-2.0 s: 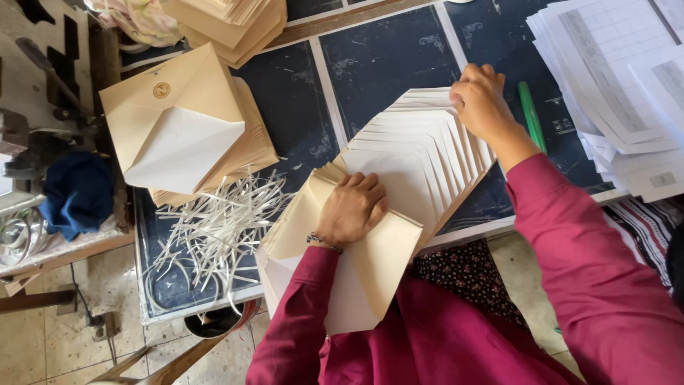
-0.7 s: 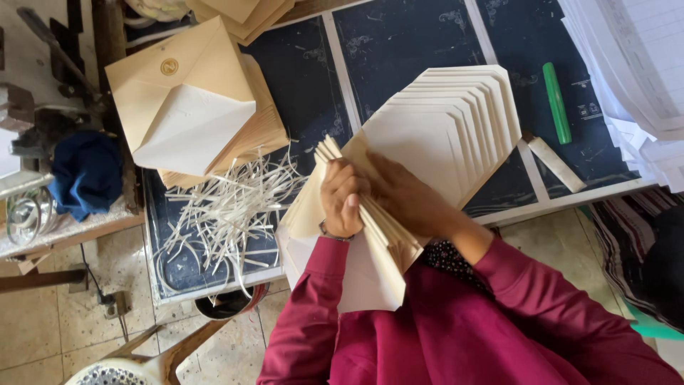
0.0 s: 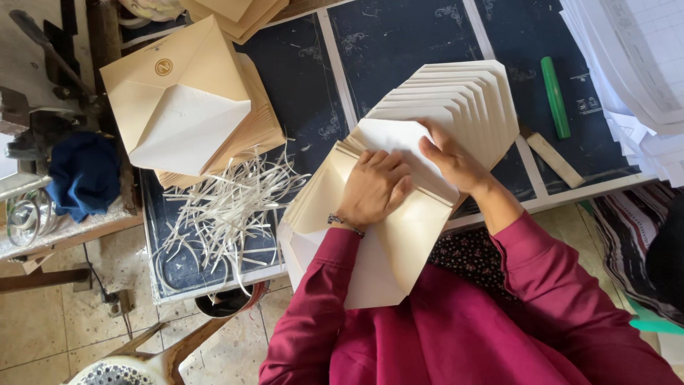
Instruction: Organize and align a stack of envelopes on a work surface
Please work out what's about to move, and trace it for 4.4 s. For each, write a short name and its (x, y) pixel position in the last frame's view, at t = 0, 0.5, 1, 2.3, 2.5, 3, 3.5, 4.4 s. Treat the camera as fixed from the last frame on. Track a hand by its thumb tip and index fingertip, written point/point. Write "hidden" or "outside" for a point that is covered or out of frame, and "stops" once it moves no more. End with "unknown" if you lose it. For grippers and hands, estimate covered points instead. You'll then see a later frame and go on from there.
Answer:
stack of tan envelopes with round logo: (390, 184) (393, 181) (392, 177) (402, 172) (404, 167) stops
left hand: (414, 188)/(405, 186) (411, 174)/(407, 177) (380, 186)/(395, 182) (437, 161)/(423, 160) (430, 166)/(420, 155) (446, 147)/(430, 152) (409, 149)/(419, 153) (437, 133)/(434, 145)
right hand: (408, 142)/(395, 126) (429, 144)/(444, 119) (385, 196)/(366, 174) (441, 113)/(453, 100) (436, 126)/(400, 114) (453, 114)/(468, 96) (412, 178)/(395, 163) (410, 145)/(408, 126)

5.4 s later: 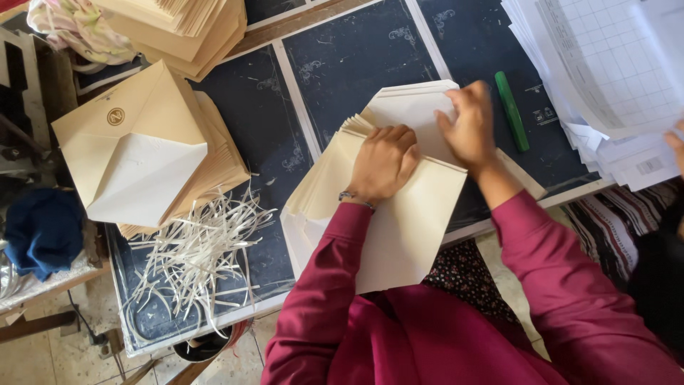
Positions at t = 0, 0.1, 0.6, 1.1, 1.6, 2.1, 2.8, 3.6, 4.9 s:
stack of tan envelopes with round logo: (374, 189) (377, 188) (375, 188) (381, 188) (379, 190) (378, 189) (379, 193) (375, 193) (388, 217)
left hand: (421, 154)/(413, 158) (424, 153)/(412, 158) (393, 158)/(401, 165) (435, 154)/(419, 154) (424, 150)/(414, 157) (426, 149)/(415, 154) (425, 148)/(420, 153) (408, 145)/(414, 149) (295, 221)/(303, 195)
right hand: (431, 115)/(442, 97) (433, 115)/(446, 99) (389, 163)/(380, 144) (434, 115)/(447, 100) (429, 127)/(431, 123) (424, 128)/(430, 136) (451, 96)/(459, 80) (409, 164)/(396, 148) (412, 240)/(418, 193)

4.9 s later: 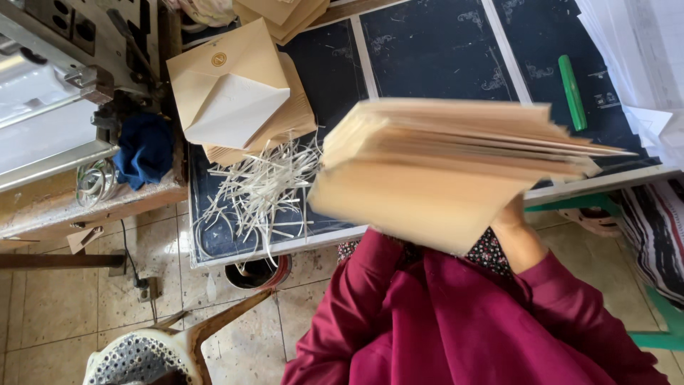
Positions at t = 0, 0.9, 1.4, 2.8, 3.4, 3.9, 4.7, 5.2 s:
stack of tan envelopes with round logo: (444, 169) (444, 164) (447, 162) (415, 152) (416, 143) (414, 149) (446, 155) (448, 155)
left hand: (353, 169)/(363, 148) (403, 188)/(369, 142) (406, 200)/(372, 153) (396, 173)/(362, 174) (416, 167)/(380, 137) (382, 173)/(351, 157) (397, 185)/(358, 138) (399, 189)/(353, 136)
right hand: (468, 184)/(479, 143) (466, 183)/(482, 142) (460, 193)/(472, 159) (417, 173)/(429, 126) (425, 170)/(429, 134) (420, 171)/(429, 135) (475, 177)/(492, 128) (469, 182)/(483, 137)

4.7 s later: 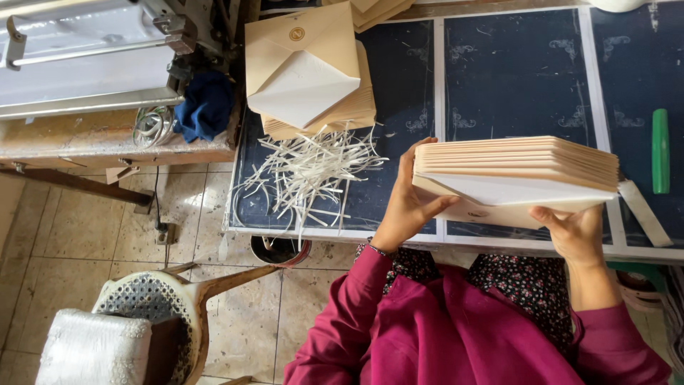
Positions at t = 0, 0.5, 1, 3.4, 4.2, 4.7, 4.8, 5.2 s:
stack of tan envelopes with round logo: (513, 184) (512, 185) (499, 156) (353, 17) stops
left hand: (458, 203)/(428, 146) (458, 208)/(422, 143) (443, 201)/(414, 187) outside outside outside outside outside
right hand: (534, 213)/(566, 167) (525, 217)/(554, 174) (515, 205)/(529, 192) (498, 224)/(497, 219) (496, 225)/(495, 219) (499, 214)/(499, 209) (497, 183)/(496, 177) (494, 188)/(493, 181)

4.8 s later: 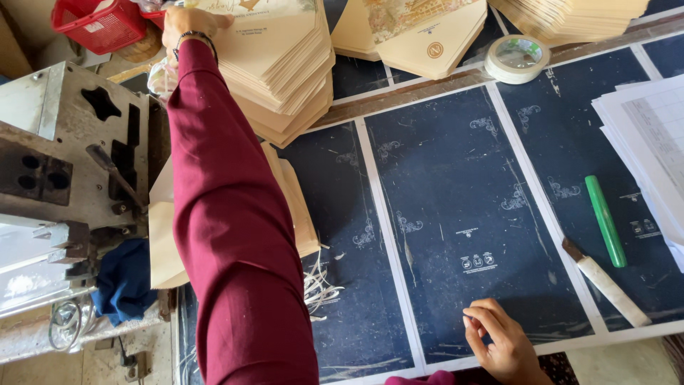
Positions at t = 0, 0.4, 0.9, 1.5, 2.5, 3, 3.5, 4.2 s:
stack of unfolded floral-print envelopes: (264, 26) (263, 27) (261, 24) (260, 26) (258, 20) (417, 178) (485, 306) (504, 342)
left hand: (241, 24)/(176, 23) (242, 30)/(179, 28) (244, 26)/(183, 27) (246, 29)/(181, 31) (230, 30)/(200, 41) (340, 187)/(338, 140) (416, 341)/(425, 300) (457, 369)/(432, 308)
right hand: (453, 316)/(451, 307) (453, 318)/(449, 309) (467, 331)/(464, 323) (468, 330)/(465, 323) (466, 324)/(464, 321) (519, 315)/(535, 276) (532, 339)/(614, 256) outside/(661, 282)

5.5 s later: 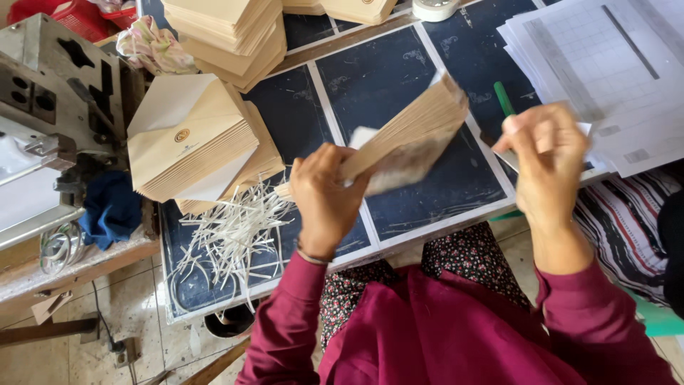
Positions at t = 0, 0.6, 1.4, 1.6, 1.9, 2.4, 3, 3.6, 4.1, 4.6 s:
stack of unfolded floral-print envelopes: (390, 144) (418, 188) (408, 182) (401, 192) (406, 192) (406, 191) (403, 182) (402, 180) (407, 196) (407, 130)
left hand: (376, 168)/(358, 172) (424, 256)/(404, 227) (377, 170)/(362, 159) (366, 152)/(366, 149) (366, 171)/(350, 153) (366, 182)/(351, 165) (367, 182)/(351, 163) (368, 180)/(358, 169) (370, 186)/(346, 160) (386, 119)/(363, 86)
right hand: (501, 131)/(501, 131) (447, 200)/(461, 186) (440, 155)/(452, 168) (434, 173)/(451, 171) (447, 163)/(454, 181) (439, 159)/(448, 176) (438, 166)/(450, 175) (439, 173)/(451, 178) (432, 174)/(453, 151) (430, 112)/(453, 90)

